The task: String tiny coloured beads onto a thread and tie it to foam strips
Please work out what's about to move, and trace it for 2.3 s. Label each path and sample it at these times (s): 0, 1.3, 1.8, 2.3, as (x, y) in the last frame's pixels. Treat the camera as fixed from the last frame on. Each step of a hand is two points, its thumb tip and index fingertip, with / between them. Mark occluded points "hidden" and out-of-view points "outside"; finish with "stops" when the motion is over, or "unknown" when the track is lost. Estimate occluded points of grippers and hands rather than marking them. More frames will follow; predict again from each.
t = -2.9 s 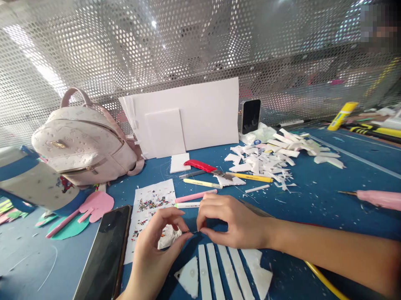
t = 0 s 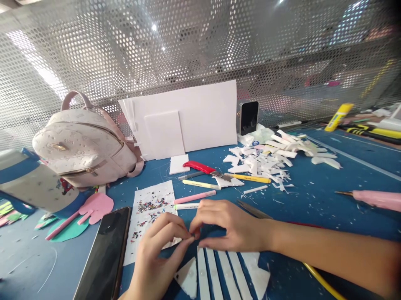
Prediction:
thin thread: (194, 236) (194, 224) (194, 229) (195, 230)
left hand: (188, 237)/(189, 248) (184, 231)/(187, 232) (182, 230)/(184, 225) (184, 231)/(184, 226)
right hand: (200, 245)/(195, 239) (204, 222)/(204, 225) (205, 226)/(205, 229) (204, 227)/(205, 232)

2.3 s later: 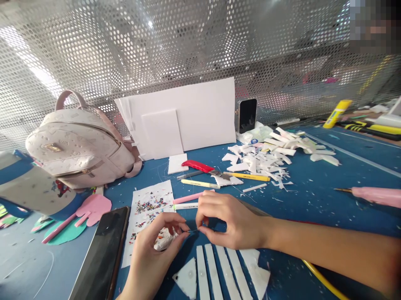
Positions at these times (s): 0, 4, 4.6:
left hand: (183, 232)/(183, 227) (181, 193)/(177, 185) (164, 211)/(168, 205)

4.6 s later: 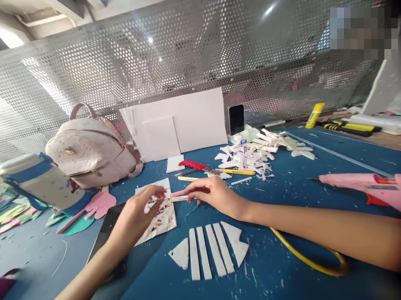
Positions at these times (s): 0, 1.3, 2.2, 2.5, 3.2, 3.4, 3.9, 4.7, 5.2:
thin thread: (190, 212) (192, 207) (193, 209) (193, 209) (195, 209) (197, 209) (201, 200) (192, 200) (193, 204)
left hand: (162, 200)/(165, 194) (153, 211)/(156, 215) (154, 210)/(155, 215) (151, 208)/(154, 209) (157, 202)/(157, 209) (164, 197)/(163, 206) (190, 197)/(192, 202) (189, 207)/(191, 206) (187, 207)/(189, 207)
right hand: (188, 193)/(182, 195) (190, 192)/(183, 193) (190, 193)/(183, 195) (191, 192)/(184, 194) (191, 193)/(185, 197) (191, 190)/(186, 193) (194, 187)/(193, 189) (197, 198)/(197, 201) (198, 202)/(198, 205)

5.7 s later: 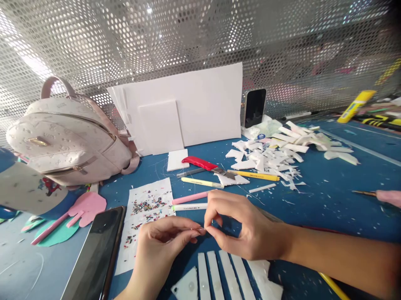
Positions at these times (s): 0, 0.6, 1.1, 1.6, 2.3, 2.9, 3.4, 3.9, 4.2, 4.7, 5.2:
thin thread: (205, 229) (204, 229) (201, 235) (203, 238) (208, 236) (197, 224) (196, 215) (202, 221) (200, 226) (199, 223) (200, 222)
left hand: (198, 230)/(199, 231) (197, 231)/(199, 232) (198, 227)/(198, 249) (199, 229)/(192, 261) (203, 266)/outside (191, 220)/(193, 239) (187, 222)/(191, 224) (192, 228)/(194, 229) (192, 224)/(187, 216) stops
right hand: (211, 227)/(211, 231) (211, 228)/(212, 233) (208, 234)/(207, 236) (205, 240)/(204, 240) (213, 207)/(208, 210) (201, 221)/(201, 224) (204, 213)/(205, 219) (209, 217)/(209, 220) (209, 227)/(208, 227) stops

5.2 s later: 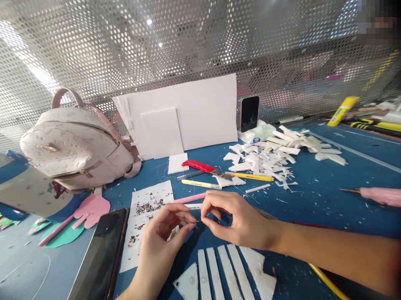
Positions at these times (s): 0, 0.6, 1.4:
left hand: (192, 222)/(188, 213) (192, 221)/(191, 217) (194, 225)/(195, 224)

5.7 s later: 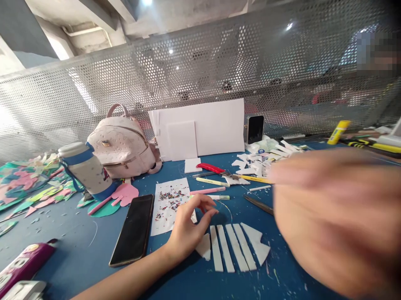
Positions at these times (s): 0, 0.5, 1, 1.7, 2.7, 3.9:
left hand: (213, 210)/(215, 209) (202, 195)/(204, 192) (184, 193)/(189, 195) (175, 198)/(178, 202) (177, 199)/(178, 203) (174, 197)/(175, 202)

